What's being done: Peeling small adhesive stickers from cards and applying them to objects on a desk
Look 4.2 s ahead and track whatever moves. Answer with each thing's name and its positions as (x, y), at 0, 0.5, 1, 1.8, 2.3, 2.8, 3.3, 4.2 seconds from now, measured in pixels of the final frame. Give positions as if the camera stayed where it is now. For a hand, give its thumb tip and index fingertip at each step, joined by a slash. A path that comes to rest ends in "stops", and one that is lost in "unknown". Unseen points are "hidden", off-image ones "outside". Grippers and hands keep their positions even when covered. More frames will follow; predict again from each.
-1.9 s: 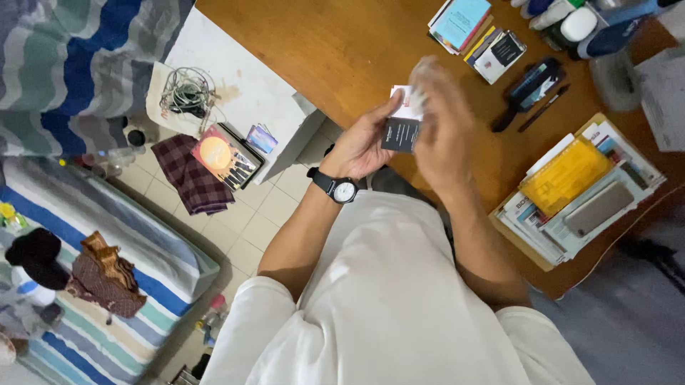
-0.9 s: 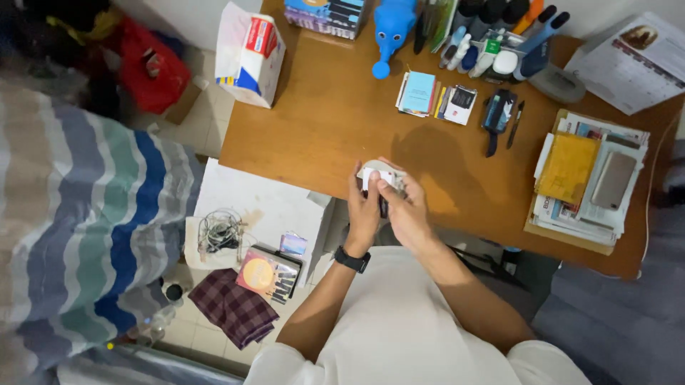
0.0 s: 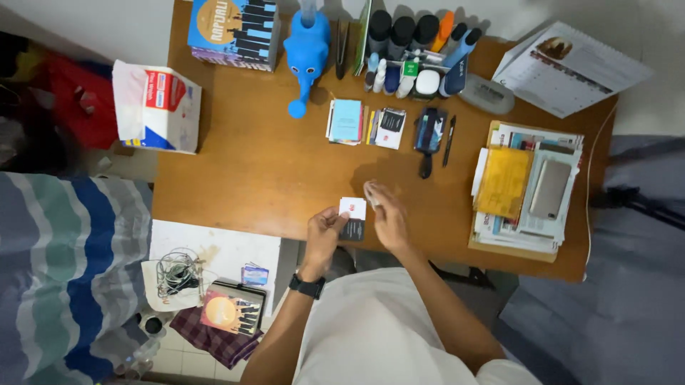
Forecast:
black and white card: (352, 219) (380, 155) (386, 124) stops
gray wiping cloth: (370, 194) (380, 207) (380, 207) (380, 207) (380, 207) (380, 207) (380, 207) (369, 204)
red and orange Rapijali book: (231, 312) (231, 312) (231, 312) (231, 312) (224, 314) (224, 317) (232, 351) (307, 264)
left hand: (349, 213)/(353, 208) (380, 145)/(375, 142) (390, 126)/(389, 124) (250, 342)/(246, 341) (239, 326)/(240, 331) (242, 331)/(240, 335) (232, 370)/(231, 368) (284, 277)/(280, 257)
right hand: (376, 205)/(366, 185) (387, 163)/(390, 156) (391, 133)/(402, 126) (267, 314)/(266, 310) (245, 315)/(243, 297) (240, 316)/(240, 302) (263, 336)/(262, 322) (368, 218)/(359, 209)

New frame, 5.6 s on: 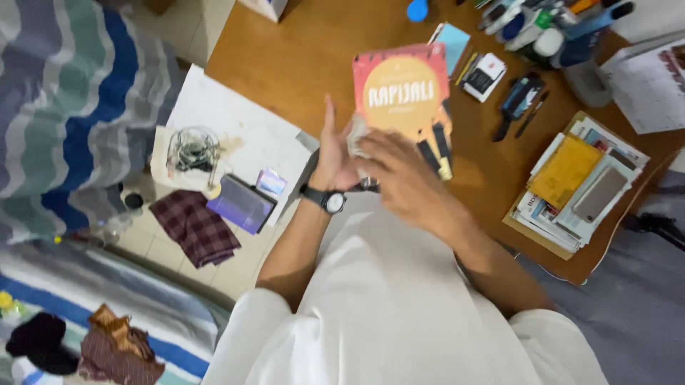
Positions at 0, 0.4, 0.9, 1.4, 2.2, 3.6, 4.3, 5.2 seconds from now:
gray wiping cloth: (360, 139) (434, 117) (461, 119) (456, 119) (500, 100) (442, 88) (403, 108) (458, 82)
red and orange Rapijali book: (404, 110) (453, 81) (458, 78) (418, 105) (450, 115) (434, 98) (411, 124) (375, 127)
left hand: (328, 92)/(383, 94) (408, 68)/(438, 72) (415, 73)/(426, 78) (388, 94)/(364, 80) (399, 136)/(396, 106) (378, 86)/(393, 93) (367, 97)/(409, 102) (326, 99)/(355, 106)
right hand: (376, 176)/(349, 155) (452, 154)/(423, 138) (497, 148)/(460, 126) (470, 124)/(468, 92) (475, 108)/(488, 90) (432, 140)/(448, 105) (427, 144)/(415, 120) (487, 117)/(485, 83)

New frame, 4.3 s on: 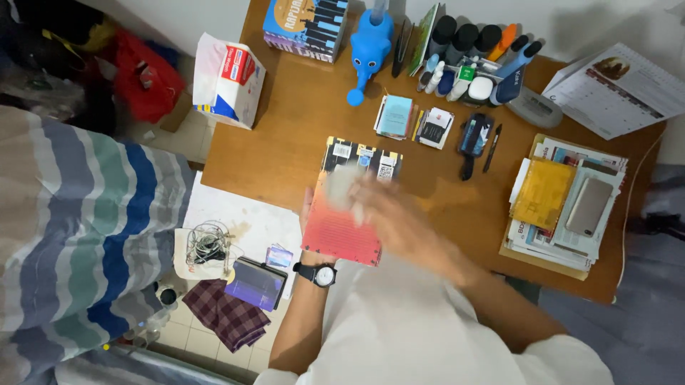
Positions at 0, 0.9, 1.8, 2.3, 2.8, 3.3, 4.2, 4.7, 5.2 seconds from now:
gray wiping cloth: (345, 187) (372, 162) (345, 195) (390, 186) (333, 222) (328, 175) (382, 193) (419, 207) (419, 207)
red and orange Rapijali book: (351, 201) (335, 201) (365, 237) (353, 220) (346, 200) (320, 226) (387, 220) (349, 187) (296, 42)
left hand: (318, 182)/(354, 177) (292, 185)/(319, 185) (315, 193)/(339, 194) (307, 195)/(330, 196) (312, 198)/(342, 191) (300, 197)/(333, 191) (366, 209)/(383, 202) (330, 189)/(339, 170) (272, 64)/(253, 65)
right hand: (369, 214)/(353, 197) (404, 186)/(394, 160) (362, 197)/(356, 190) (383, 215)/(382, 187) (351, 250)/(327, 226) (316, 206)/(310, 169) (405, 233)/(389, 215) (403, 191)/(404, 186) (331, 72)/(345, 54)

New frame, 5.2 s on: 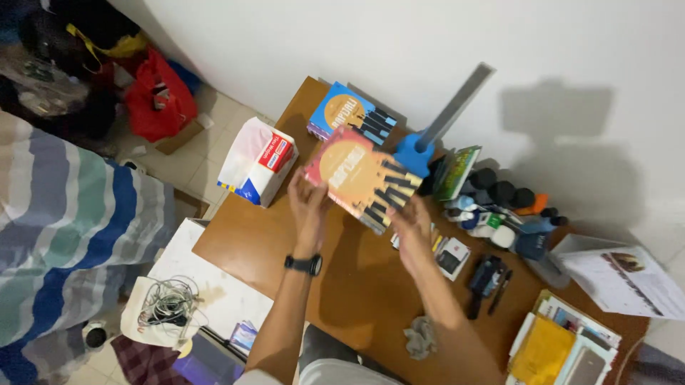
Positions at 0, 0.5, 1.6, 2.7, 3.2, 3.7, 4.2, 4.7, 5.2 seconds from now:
red and orange Rapijali book: (362, 179) (358, 113) (358, 109) (353, 140) stops
blue, pink and purple card: (244, 337) (244, 337) (244, 337) (244, 337) (244, 337) (244, 331) (250, 323) (249, 322) (255, 319)
left hand: (325, 181)/(300, 169) (328, 115)/(307, 104) (335, 120)/(306, 113) outside (238, 383)/(228, 367) (242, 351)/(235, 338) (246, 360)/(238, 337) (247, 355)/(241, 335) (252, 343)/(250, 330)
right hand: (382, 205)/(399, 188) (379, 130)/(390, 123) (372, 136)/(398, 123) outside (259, 361)/(264, 353) (249, 345)/(250, 327) (255, 327)/(261, 328) (254, 326)/(264, 330) (262, 322)/(269, 328)

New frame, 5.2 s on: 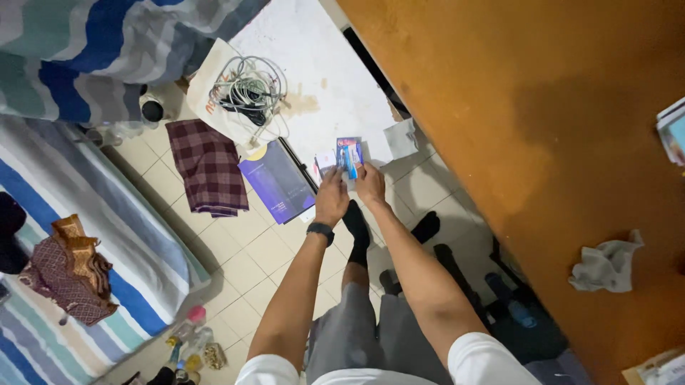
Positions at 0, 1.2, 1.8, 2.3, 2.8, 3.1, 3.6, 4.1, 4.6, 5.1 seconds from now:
gray wiping cloth: (605, 265) (607, 254) outside outside outside outside outside outside (623, 269) (616, 272)
blue, pink and purple card: (350, 158) (530, 302) outside outside outside outside outside outside outside outside
left hand: (343, 182)/(343, 167) (544, 288)/(552, 259) outside outside outside outside outside outside outside outside
right hand: (358, 165)/(361, 175) (617, 287)/(632, 270) outside unknown

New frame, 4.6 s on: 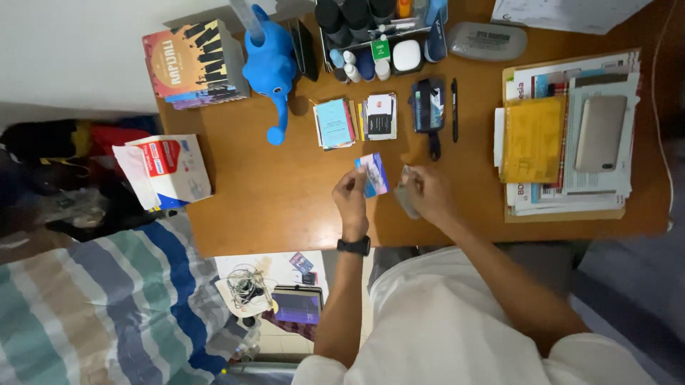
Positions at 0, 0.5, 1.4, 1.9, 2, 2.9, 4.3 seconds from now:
gray wiping cloth: (407, 195) (407, 199) (407, 199) (407, 199) (407, 199) (407, 199) (394, 219)
blue, pink and purple card: (372, 175) (379, 117) stops
dark blue picture card with red lettering: (301, 262) (301, 262) (301, 262) (299, 268) (306, 262) (297, 294) (371, 255)
left hand: (364, 168)/(365, 172) (371, 121)/(366, 112) (312, 272)/(308, 264) (305, 282)/(296, 274) (310, 277)/(298, 270) (281, 296)/(287, 289) (344, 247)/(358, 250)
right hand: (407, 179)/(407, 169) (393, 127)/(394, 120) (330, 266)/(323, 261) (319, 268)/(316, 262) (315, 266)/(314, 256) (298, 297)/(300, 297) (396, 232)/(379, 223)

